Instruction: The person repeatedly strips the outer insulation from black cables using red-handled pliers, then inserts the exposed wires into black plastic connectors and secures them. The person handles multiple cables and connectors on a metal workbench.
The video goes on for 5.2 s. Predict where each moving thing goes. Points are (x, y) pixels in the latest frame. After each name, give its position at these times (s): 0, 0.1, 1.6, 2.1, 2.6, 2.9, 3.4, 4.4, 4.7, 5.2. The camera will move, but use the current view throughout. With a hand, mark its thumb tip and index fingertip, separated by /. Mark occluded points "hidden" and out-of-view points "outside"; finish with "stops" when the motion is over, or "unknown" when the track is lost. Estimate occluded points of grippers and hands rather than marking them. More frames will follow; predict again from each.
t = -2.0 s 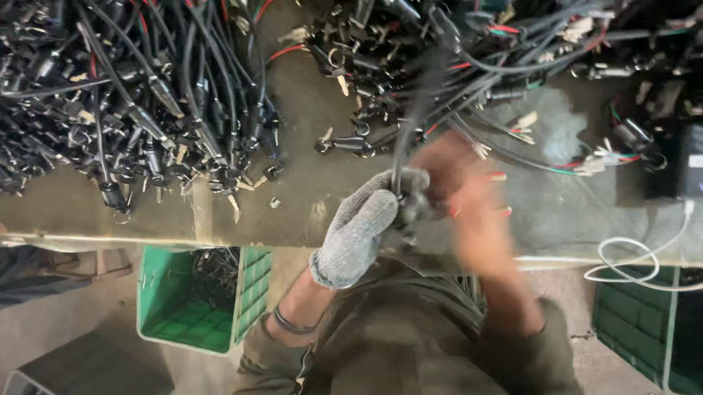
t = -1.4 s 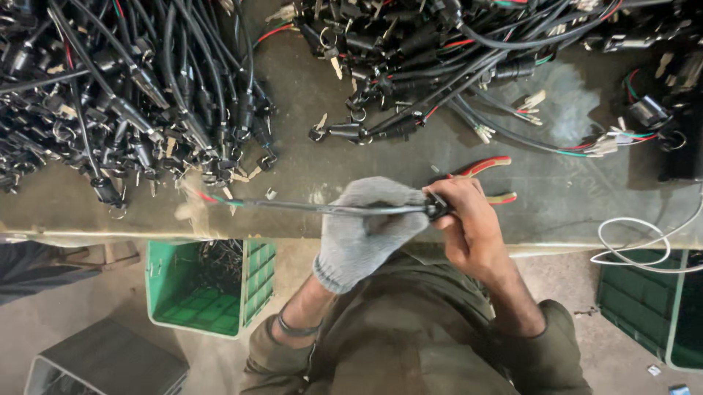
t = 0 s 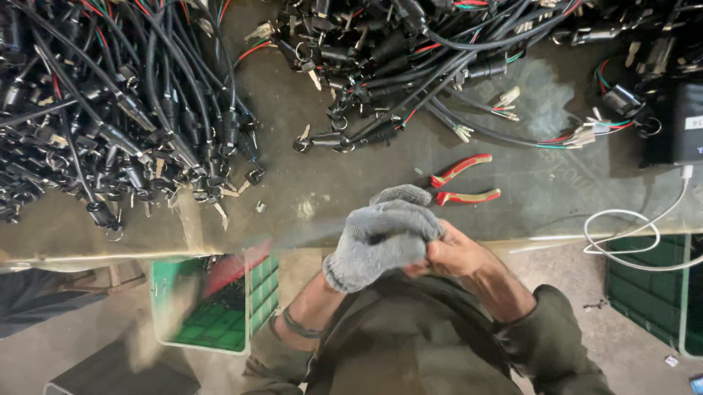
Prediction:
red-handled pliers: (448, 189) (448, 189) (446, 222) (438, 228) (434, 230) (443, 231) (430, 208) (463, 180) stops
black key switch with cable: (346, 225) (382, 190) (436, 205) (433, 196) (438, 188) (448, 210) (431, 182) (306, 205) (66, 104) (60, 86)
left hand: (418, 256)/(422, 238) (418, 237)/(423, 227) (415, 260)/(412, 191) (406, 241)/(396, 196) (408, 238)/(399, 185) (424, 265)/(424, 206) (398, 227)/(381, 176) (312, 236)/(297, 212) (109, 145)/(91, 127) (369, 171)/(353, 128)
right hand: (430, 247)/(399, 231) (424, 236)/(399, 221) (427, 222)/(433, 202) (428, 231)/(445, 217) (417, 234)/(435, 221) (415, 231)/(422, 214) (426, 208)/(442, 196) (433, 190)/(475, 163) (441, 172)/(477, 143) (454, 122)/(441, 108)

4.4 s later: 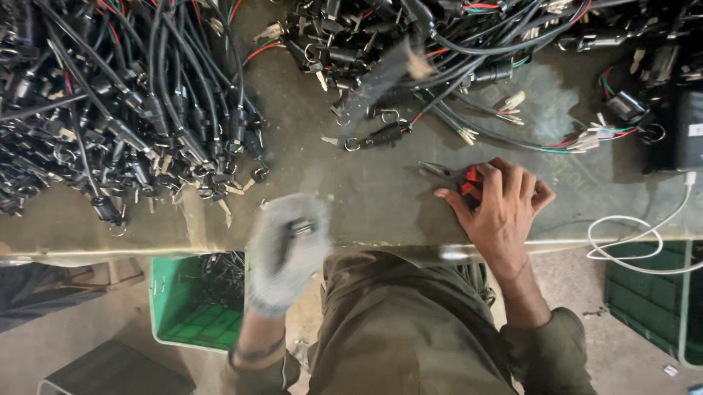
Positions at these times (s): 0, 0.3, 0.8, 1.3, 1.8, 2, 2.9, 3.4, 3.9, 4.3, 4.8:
red-handled pliers: (468, 182) (464, 181) (464, 181) (466, 182) (446, 221) (447, 217) (441, 196) stops
black key switch with cable: (313, 203) (85, 94) (89, 80) stops
black key switch with cable: hidden hidden (418, 95) (380, 154) (433, 187) (431, 186) hidden hidden hidden hidden hidden
black key switch with cable: hidden hidden hidden hidden hidden hidden hidden (401, 153) (424, 170) (433, 186) (431, 192)
black key switch with cable: hidden hidden hidden hidden hidden hidden hidden hidden (416, 124) (420, 134) (426, 144)
left hand: (318, 234)/(303, 210) (123, 138)/(107, 120) (377, 170)/(363, 127) (384, 214)/(369, 178) (422, 233)/(405, 175) (418, 231)/(399, 174) (377, 115)/(361, 72) (383, 177)/(379, 148) (386, 172)/(386, 138) (399, 189)/(393, 161) (409, 207)/(392, 141)
right hand: (438, 192)/(480, 167) (446, 174)/(483, 146) (461, 125)/(449, 110) (439, 198)/(480, 161) (432, 225)/(437, 210) (438, 217)/(453, 212) (417, 206)/(448, 172) (414, 160)/(397, 141) (414, 173)/(418, 157) (424, 192)/(430, 177) (440, 198)/(442, 185)

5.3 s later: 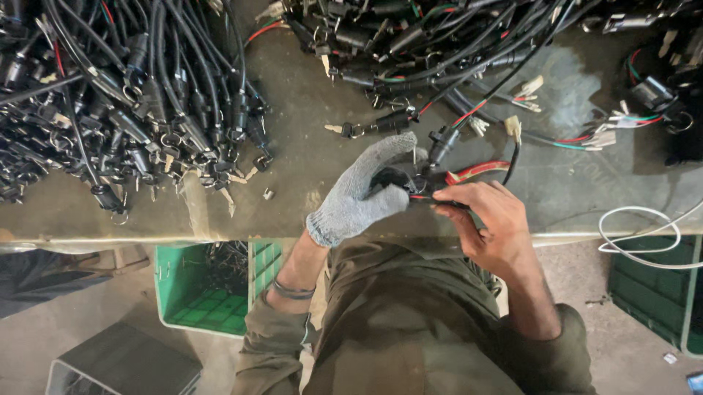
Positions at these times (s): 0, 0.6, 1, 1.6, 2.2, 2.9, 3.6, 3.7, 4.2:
black key switch with cable: (439, 200) (438, 198) (433, 195) (431, 202) (433, 217) (427, 221) (440, 219) (433, 228) (441, 239)
black key switch with cable: (448, 136) (434, 134) (432, 136) (433, 127) stops
left hand: (403, 195)/(404, 140) (401, 172)/(395, 137) (399, 195)/(386, 161) (407, 208)/(405, 155) (422, 226)/(427, 189) (420, 246)/(416, 205) (415, 249)/(408, 202) (413, 254)/(414, 209) (404, 263)/(390, 253)
right hand: (446, 208)/(444, 195) (448, 211)/(448, 201) (437, 207)/(437, 194) (438, 209)/(438, 197) (439, 224)/(448, 211) (432, 227)/(435, 218) (439, 228)/(450, 210) (439, 232)/(451, 214) (476, 239)/(497, 197)

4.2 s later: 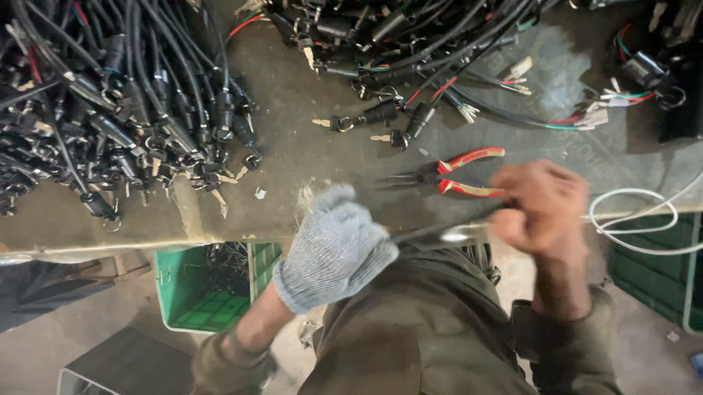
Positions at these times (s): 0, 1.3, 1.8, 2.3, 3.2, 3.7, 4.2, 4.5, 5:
red-handled pliers: (446, 177) (446, 177) (446, 177) (446, 177) (446, 177) (461, 166) (515, 163) (449, 186) (438, 196)
black key switch with cable: (434, 228) (362, 216) (377, 191) (375, 173) (431, 141) (438, 123) (414, 147) (432, 157) (438, 164)
left hand: (397, 254)/(383, 245) (424, 221)/(414, 201) (411, 219)/(399, 178) (429, 229)/(436, 195) (370, 306)/(358, 207) (415, 242)/(400, 158) (369, 276)/(367, 191) (381, 288)/(357, 206) (389, 202)/(400, 172)
right hand: (470, 226)/(490, 183) (433, 217)/(426, 186) (423, 217)/(420, 194) (435, 227)/(436, 224) (454, 192)/(454, 175) (441, 191)/(466, 144) (495, 178)/(477, 169) (437, 196)/(427, 173) (430, 193)/(420, 171)

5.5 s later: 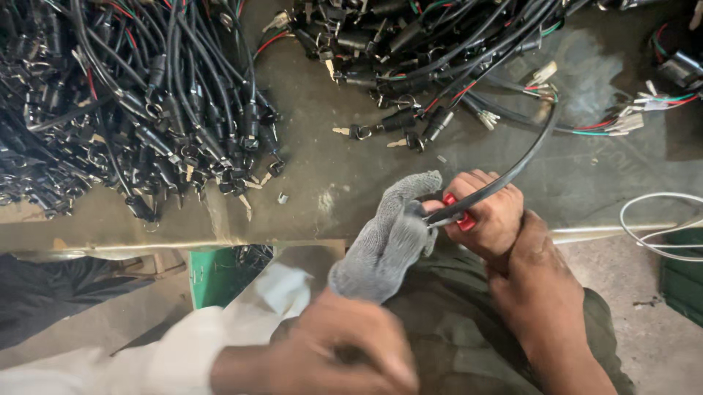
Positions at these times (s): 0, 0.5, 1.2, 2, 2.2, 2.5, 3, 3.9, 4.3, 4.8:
red-handled pliers: (458, 213) (459, 217) (466, 225) (476, 181) (486, 164) (486, 164) (481, 179) (472, 203) (479, 208) (486, 208)
black key switch with cable: (467, 202) (461, 180) (478, 180) (415, 181) (360, 122) (89, 58) hidden hidden hidden hidden
black key switch with cable: hidden hidden hidden hidden hidden (472, 51) (417, 104) (456, 169) (469, 203) (476, 191)
left hand: (377, 378)/(383, 369) (354, 343)/(359, 280) (363, 323)/(373, 267) (359, 320)/(363, 278) (341, 189)/(305, 160) (291, 265)/(287, 243) (335, 309)/(329, 269) (392, 229)/(439, 178) (416, 224)/(444, 174) (453, 245)/(461, 186)
right hand: (426, 209)/(455, 203) (451, 222)/(455, 201) (457, 222)/(472, 207) (467, 197)/(487, 172) (464, 155)/(490, 114) (468, 75)/(457, 50) (413, 121)/(419, 87) (451, 211)/(463, 197) (467, 199)/(493, 195) (455, 202)/(458, 188)

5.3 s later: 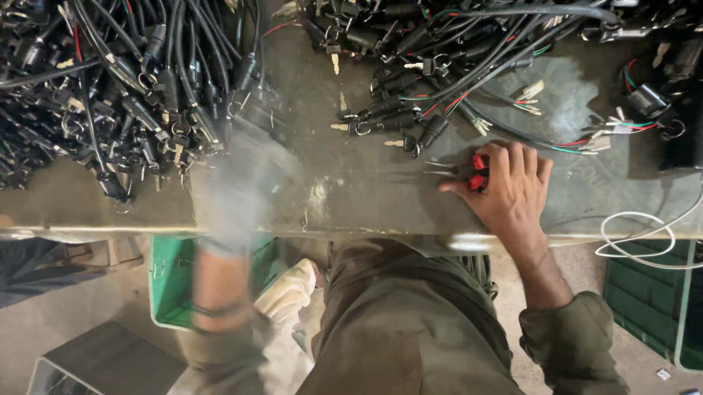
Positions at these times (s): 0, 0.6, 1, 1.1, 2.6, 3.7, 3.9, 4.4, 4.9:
black key switch with cable: hidden (445, 121) (453, 199) (480, 194) (405, 149) (407, 171) (410, 174) (389, 213) (396, 179)
left hand: (246, 125)/(256, 105) (407, 154)/(414, 115) (432, 247)/(435, 231) (425, 249)/(432, 225) (402, 192)/(415, 174) (440, 220)/(441, 185) (447, 224)/(450, 190) (427, 241)/(445, 207) (435, 218)/(441, 215)
right hand: (438, 188)/(479, 153) (447, 137)/(433, 127) (488, 164)/(449, 174) (512, 162)/(486, 195) (464, 169)/(453, 134) (454, 205)/(442, 199) (449, 211)/(439, 214) (431, 229)/(434, 237) (434, 230)/(421, 216)

